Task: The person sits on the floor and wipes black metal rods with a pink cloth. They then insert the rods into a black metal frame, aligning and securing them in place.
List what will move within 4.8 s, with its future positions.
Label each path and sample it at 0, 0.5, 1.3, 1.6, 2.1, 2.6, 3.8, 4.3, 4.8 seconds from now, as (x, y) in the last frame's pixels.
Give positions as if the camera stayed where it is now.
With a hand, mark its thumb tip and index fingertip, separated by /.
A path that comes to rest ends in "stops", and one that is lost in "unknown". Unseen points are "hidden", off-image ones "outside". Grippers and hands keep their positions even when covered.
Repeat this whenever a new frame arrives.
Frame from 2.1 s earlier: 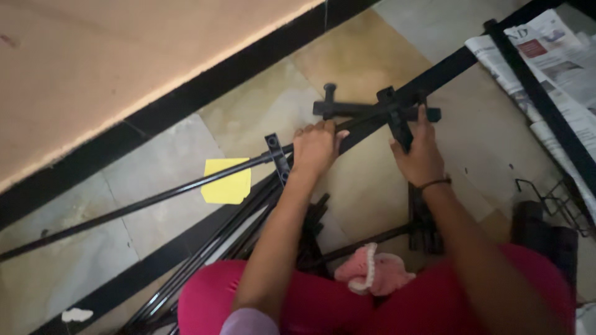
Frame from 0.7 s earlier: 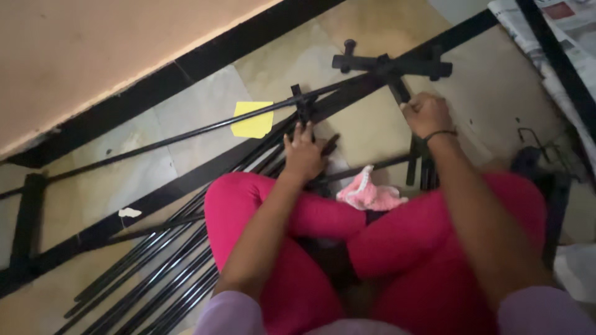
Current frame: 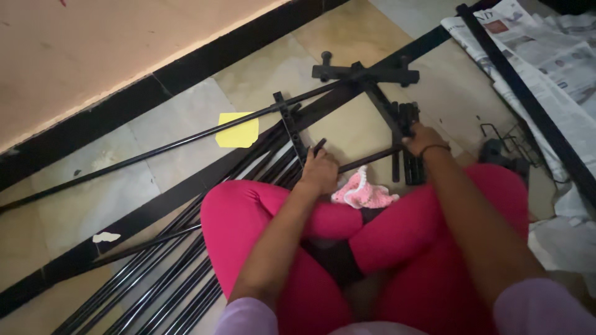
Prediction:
black metal ladder-shaped rack frame: (170, 191) (170, 193) (174, 188) (177, 188) (175, 185) (186, 177) (196, 174) (185, 178) (180, 178)
left hand: (338, 179)/(334, 167) (336, 177)/(333, 167) (342, 170)/(338, 157) (344, 166)/(340, 154) (341, 168)/(339, 156) (344, 168)/(312, 123) (331, 170)/(322, 166) (328, 171)/(320, 163) (325, 172)/(321, 161)
right hand: (402, 137)/(413, 127) (391, 135)/(405, 144) (403, 109)/(412, 139) (374, 140)/(373, 159) (355, 150)/(355, 168) (369, 135)/(369, 144) (376, 132)/(376, 139) (406, 84)/(399, 81) (393, 132)/(400, 111)

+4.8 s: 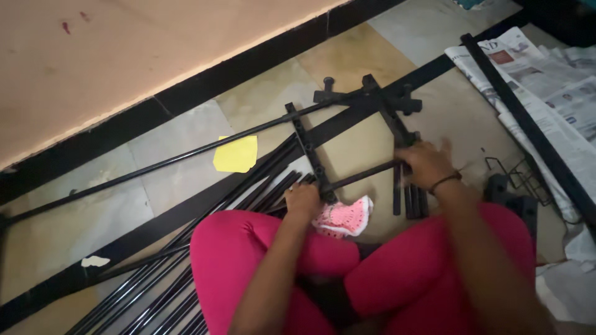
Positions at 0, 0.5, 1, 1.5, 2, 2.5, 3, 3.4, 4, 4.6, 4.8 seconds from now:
black metal ladder-shaped rack frame: (172, 205) (180, 205) (183, 208) (172, 194) (177, 207) (181, 208) (174, 213) (157, 224) (165, 232) (166, 223) (165, 207)
left hand: (320, 201)/(316, 190) (322, 203)/(317, 189) (321, 202)/(315, 189) (308, 181)/(301, 168) (302, 194)/(304, 179) (241, 231)/(219, 224) (121, 263)/(124, 247) (122, 250)/(125, 245) (119, 254)/(120, 250) (115, 220)/(111, 223) (113, 193)/(107, 197)
right hand: (387, 166)/(394, 145) (363, 202)/(365, 189) (372, 184)/(372, 169) (371, 160)/(380, 141) (382, 159)/(385, 148) (394, 157)/(393, 148) (394, 154)/(397, 146) (402, 157)/(414, 160) (350, 185)/(358, 175) (367, 141)/(374, 141) (363, 118)/(366, 118)

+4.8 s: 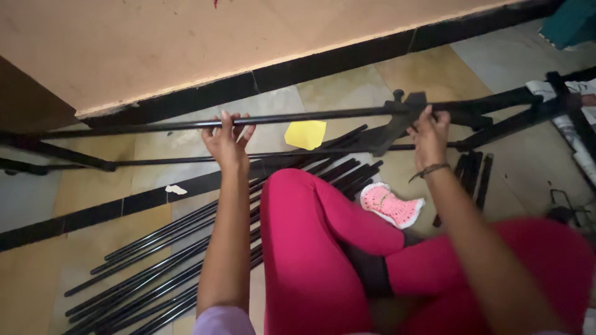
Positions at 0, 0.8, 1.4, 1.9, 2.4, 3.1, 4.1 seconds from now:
black metal ladder-shaped rack frame: (251, 138) (250, 104) (244, 141) (248, 151) (243, 144) (245, 135) (235, 151)
left hand: (225, 114)/(216, 118) (237, 50)/(237, 58) (244, 91)/(240, 99) (250, 110)/(251, 114) (279, 104)/(263, 102) (349, 144)/(347, 132) (342, 182)/(337, 165)
right hand: (427, 108)/(430, 110) (375, 113)/(392, 105) (369, 121)/(378, 127) (365, 127)/(376, 124) (386, 143)/(390, 125) (443, 137)/(434, 138) (457, 160)/(434, 156)

